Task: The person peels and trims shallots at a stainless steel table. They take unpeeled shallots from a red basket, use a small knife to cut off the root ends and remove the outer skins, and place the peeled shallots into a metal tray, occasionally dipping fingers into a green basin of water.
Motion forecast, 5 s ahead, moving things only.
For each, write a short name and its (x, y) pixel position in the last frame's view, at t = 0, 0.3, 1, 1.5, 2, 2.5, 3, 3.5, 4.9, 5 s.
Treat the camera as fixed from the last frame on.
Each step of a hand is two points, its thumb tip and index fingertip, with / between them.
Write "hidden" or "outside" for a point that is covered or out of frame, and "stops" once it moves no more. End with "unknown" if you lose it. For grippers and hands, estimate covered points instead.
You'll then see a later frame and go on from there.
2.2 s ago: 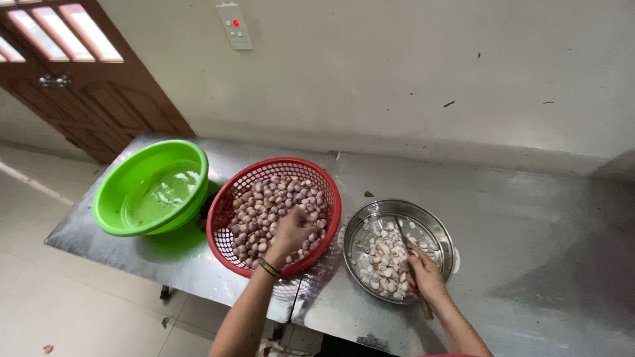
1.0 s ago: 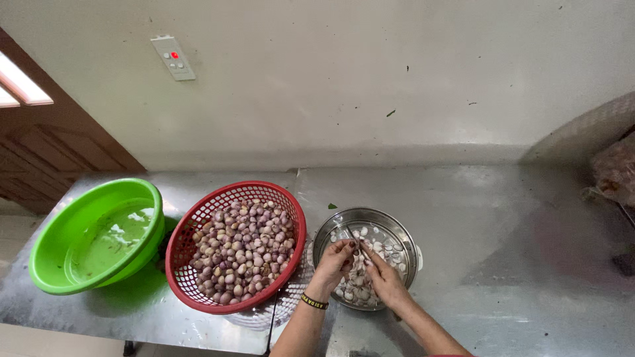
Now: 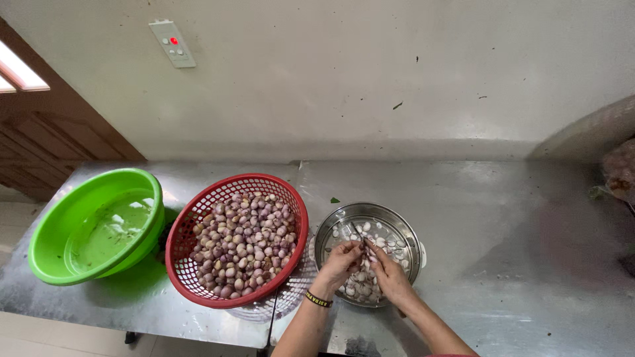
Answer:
left hand: (361, 244)/(365, 245) (360, 239)/(365, 240) (361, 235)/(364, 238) (361, 233)/(364, 238) (360, 233)/(363, 237) (359, 230)/(359, 237) (360, 232)/(359, 240) (359, 235)/(359, 242) (325, 237)/(329, 230) (307, 232)/(309, 224)
right hand: (374, 263)/(370, 241) (372, 262)/(368, 241) (370, 247)/(368, 230) (373, 252)/(368, 233) (373, 254)/(367, 236) (373, 255)/(366, 248) (374, 254)/(369, 245) (374, 258)/(368, 242) (376, 246)/(370, 251) (376, 246)/(370, 251)

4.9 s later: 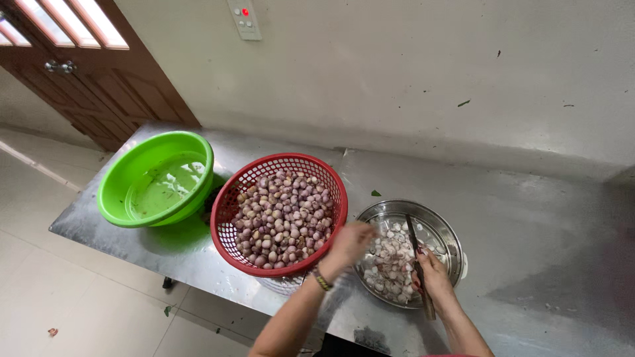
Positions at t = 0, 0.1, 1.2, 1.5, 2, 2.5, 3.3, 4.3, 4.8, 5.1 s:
left hand: (371, 233)/(375, 227) (353, 225)/(356, 217) (409, 248)/(408, 241) (411, 250)/(413, 246) (406, 252)/(410, 252) (408, 249)/(411, 250) (411, 244)/(414, 245) (411, 240)/(414, 242) (405, 235)/(406, 238) (409, 238)/(411, 242)
right hand: (421, 252)/(413, 256) (421, 253)/(413, 256) (421, 271)/(420, 250) (426, 276)/(426, 252) (418, 269)/(417, 245) (418, 267)/(417, 246) (419, 263)/(419, 243) (417, 262)/(415, 249) (417, 259)/(408, 256) (414, 257)/(408, 244)

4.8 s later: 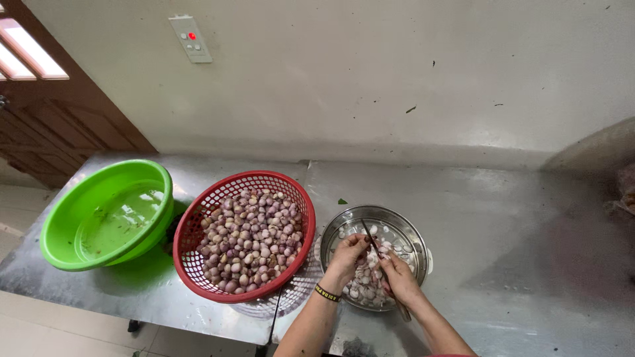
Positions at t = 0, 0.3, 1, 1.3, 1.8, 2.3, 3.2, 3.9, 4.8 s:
small kitchen knife: (383, 264) (381, 261) (383, 264) (382, 265) (377, 263) (383, 271) (374, 281) (391, 279) (386, 272)
purple shallot: hidden hidden hidden hidden hidden hidden (353, 245) (378, 259) (375, 257)
left hand: (368, 237)/(370, 239) (372, 239)/(374, 243) (372, 244)/(377, 242) (373, 244)/(376, 246) (366, 243)/(372, 245) (307, 243)/(306, 233) (354, 250)/(359, 242) (378, 260)/(383, 257) (374, 256)/(379, 254)
right hand: (383, 258)/(375, 257) (379, 256)/(373, 245) (380, 259)/(375, 260) (381, 256)/(377, 262) (378, 257)/(372, 248) (380, 261)/(373, 273) (373, 283)/(371, 264) (390, 280)/(390, 268) (386, 272)/(385, 260)

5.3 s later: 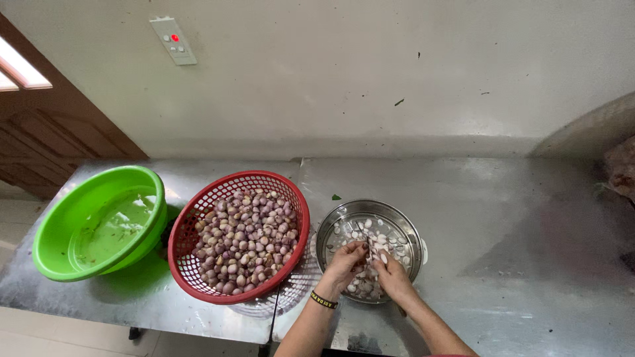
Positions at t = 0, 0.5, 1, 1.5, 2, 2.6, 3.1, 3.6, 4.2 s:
right hand: (376, 261)/(379, 250) (372, 254)/(370, 246) (374, 256)/(371, 243) (376, 257)/(371, 272) (372, 255)/(367, 250) (371, 252)/(367, 247) (375, 252)/(369, 259) (371, 251)/(365, 251) (370, 251)/(366, 254)

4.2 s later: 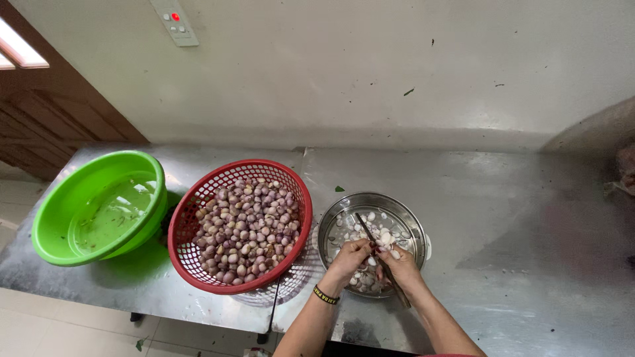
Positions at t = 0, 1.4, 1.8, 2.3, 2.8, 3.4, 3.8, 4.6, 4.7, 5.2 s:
purple shallot: hidden hidden hidden (267, 212) (315, 220) (366, 248) (369, 248) (366, 236) stops
left hand: (375, 242)/(379, 251) (359, 243)/(364, 235) (275, 219)/(273, 212) (271, 214)/(271, 211) (321, 218)/(321, 214) (362, 244)/(369, 242) (367, 244)/(372, 246) (364, 233)/(370, 233) (367, 235)/(372, 235) (369, 234)/(373, 235)
right hand: (380, 250)/(375, 253) (388, 251)/(382, 252) (388, 249)/(385, 256) (387, 250)/(382, 253) (386, 252)/(381, 258) (377, 265)/(376, 247) (379, 261)/(377, 243) (378, 263)/(376, 243) (377, 258)/(376, 237) (380, 259)/(378, 238)

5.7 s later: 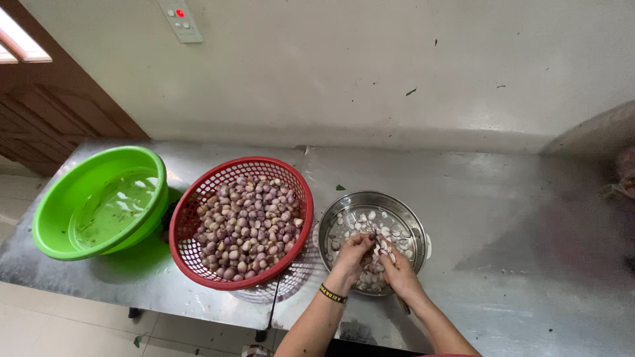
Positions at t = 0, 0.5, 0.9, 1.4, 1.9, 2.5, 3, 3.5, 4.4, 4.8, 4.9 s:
left hand: (374, 234)/(376, 236) (373, 233)/(375, 235) (371, 234)/(375, 232) (375, 238)/(379, 238) (373, 234)/(377, 234) (374, 234)/(378, 235) (378, 237)/(381, 239) (382, 242)/(385, 246) (376, 245)/(371, 236) (379, 236)/(385, 239) (376, 238)/(383, 239)
right hand: (381, 255)/(379, 237) (383, 257)/(381, 243) (381, 252)/(375, 250) (381, 250)/(379, 235) (388, 256)/(381, 261) (390, 253)/(382, 266) (395, 255)/(387, 271) (389, 251)/(382, 263) (399, 255)/(391, 267) (395, 254)/(387, 260) (394, 253)/(385, 257)

